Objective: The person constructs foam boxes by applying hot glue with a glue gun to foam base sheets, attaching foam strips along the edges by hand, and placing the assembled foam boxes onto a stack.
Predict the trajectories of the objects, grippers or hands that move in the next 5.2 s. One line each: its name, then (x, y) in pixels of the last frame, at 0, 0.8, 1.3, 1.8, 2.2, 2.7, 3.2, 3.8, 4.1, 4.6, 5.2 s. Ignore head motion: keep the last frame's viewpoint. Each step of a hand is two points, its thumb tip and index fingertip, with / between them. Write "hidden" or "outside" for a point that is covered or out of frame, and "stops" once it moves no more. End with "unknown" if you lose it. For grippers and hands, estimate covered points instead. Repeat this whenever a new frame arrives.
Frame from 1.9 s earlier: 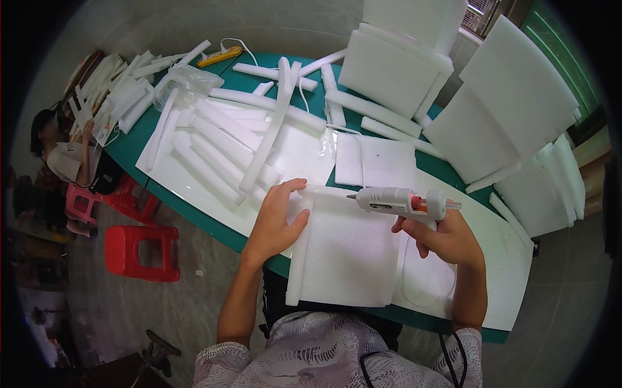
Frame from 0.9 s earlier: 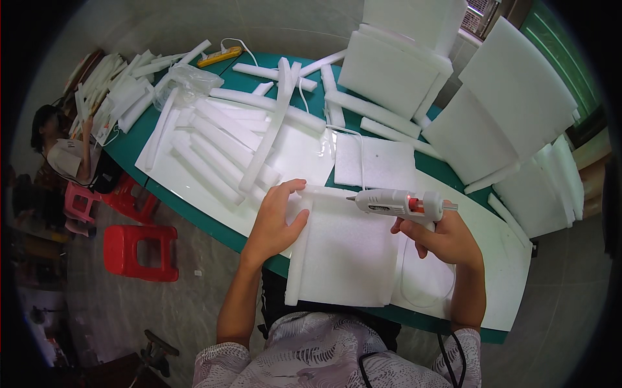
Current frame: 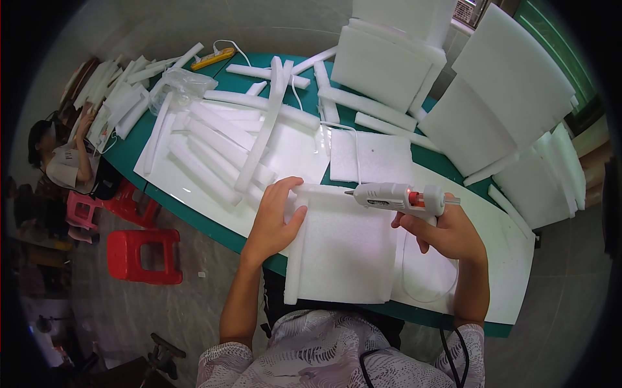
white hot glue gun: (400, 198) (400, 198) (400, 198) (401, 198) (430, 197) (488, 231) (472, 244) (456, 223) (485, 217) (466, 241) (472, 265)
right hand: (399, 222)/(397, 211) (399, 222)/(395, 210) (400, 223)/(396, 210) (400, 222)/(395, 210) (427, 220)/(423, 211) (477, 248)/(488, 236) (463, 263)/(475, 250) (443, 244)/(460, 229) (472, 234)/(486, 225) (457, 257)/(469, 248) (449, 279)/(462, 261)

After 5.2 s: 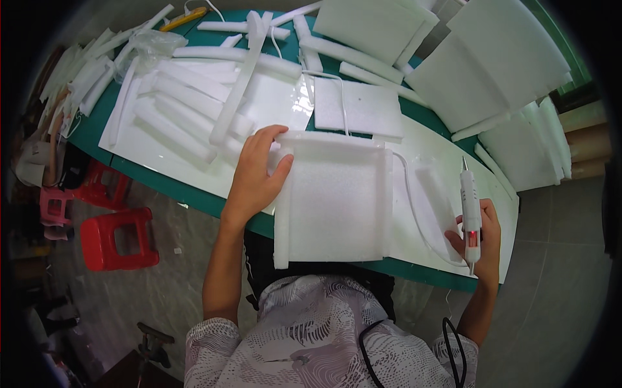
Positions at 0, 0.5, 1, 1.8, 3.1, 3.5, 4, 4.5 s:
white hot glue gun: (470, 218) (470, 208) (484, 203) (343, 272) (381, 268) (377, 264) (386, 264) (406, 268)
right hand: (447, 233)/(460, 214) (456, 223)/(466, 209) (469, 216)/(476, 204) (354, 295)/(361, 279) (385, 292)/(396, 279) (380, 289)/(389, 278) (391, 289)/(400, 275) (407, 296)/(417, 278)

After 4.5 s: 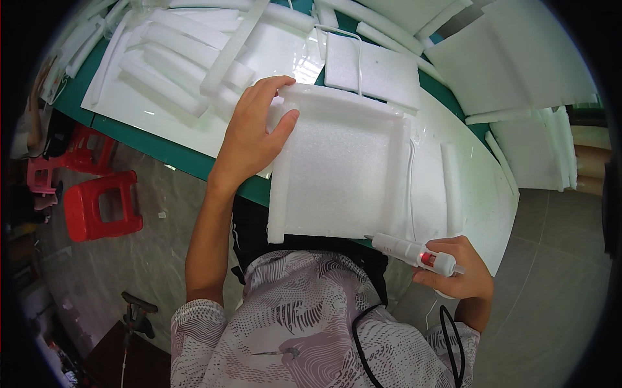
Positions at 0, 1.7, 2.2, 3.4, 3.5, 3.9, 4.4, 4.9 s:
white hot glue gun: (416, 254) (439, 244) (495, 182) (410, 83) stops
white foam strip: (451, 189) (451, 189) (451, 189) (451, 189) (451, 189) (468, 200) (498, 227) (458, 246)
right hand: (411, 283)/(420, 264) (425, 272)/(441, 255) (475, 208)/(485, 192) (464, 173)/(471, 160) (454, 196)/(462, 183) (470, 227)/(477, 216) (504, 252)/(509, 235) (470, 264)/(475, 243)

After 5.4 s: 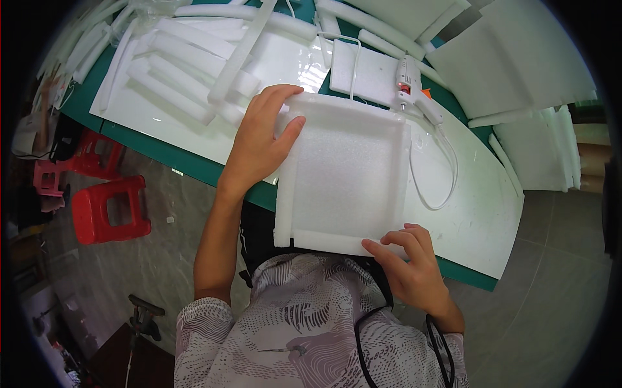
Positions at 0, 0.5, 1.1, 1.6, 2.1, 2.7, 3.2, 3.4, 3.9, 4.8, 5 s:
right hand: (388, 261)/(367, 243) (386, 264)/(363, 242) (378, 261)/(364, 243) (371, 262)/(359, 242) (370, 258)/(359, 241) (363, 255)/(354, 246) (362, 256)/(354, 244) (358, 253)/(353, 243) (356, 253)/(349, 245) (359, 251)/(351, 243) (359, 249)/(351, 240)

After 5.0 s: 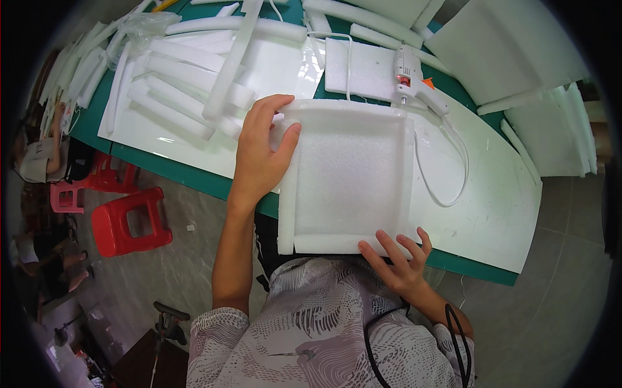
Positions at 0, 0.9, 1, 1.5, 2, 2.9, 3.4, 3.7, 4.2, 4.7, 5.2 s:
foam box with raised edges: (346, 178) (345, 178) (345, 178) (344, 178) (348, 174) (353, 160) (352, 159) (350, 161) stops
white foam strip: (354, 245) (352, 245) (353, 245) (353, 245) (356, 242) (367, 227) (365, 228) stops
right hand: (370, 251)/(361, 243) (368, 251)/(360, 243) (367, 252)/(359, 243) (366, 256)/(360, 246) (361, 253)/(352, 240) (360, 233)/(346, 215) (347, 231)/(332, 224) (342, 233)/(328, 226) (349, 236)/(327, 227) stops

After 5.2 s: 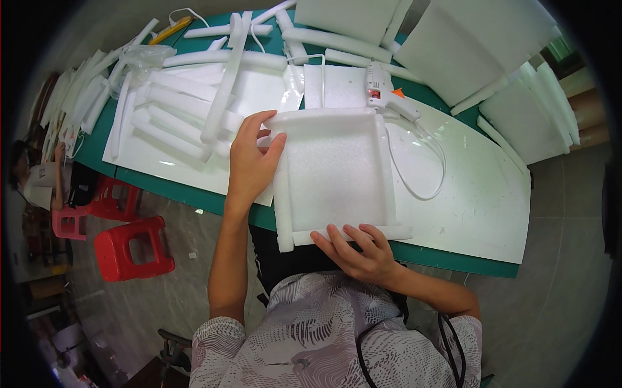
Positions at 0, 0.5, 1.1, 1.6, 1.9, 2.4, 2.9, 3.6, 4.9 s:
foam box with raised edges: (333, 178) (356, 173) (556, 107) hidden hidden hidden hidden hidden hidden
white foam strip: (352, 235) (398, 224) hidden hidden hidden hidden hidden hidden hidden
flat foam sheet: hidden hidden hidden (562, 100) (562, 100) (562, 100) (562, 100) (554, 94) (411, 189)
left hand: (283, 136)/(275, 111) (254, 124)/(246, 100) (266, 159)/(263, 140) (276, 161)/(275, 146) (274, 162)/(274, 146) (273, 161)/(274, 146) (276, 161)/(276, 147) (268, 163)/(268, 149) (339, 208)/(320, 153)
right hand: (336, 243)/(317, 232) (386, 230)/(381, 213) (577, 197)/(574, 172) unknown

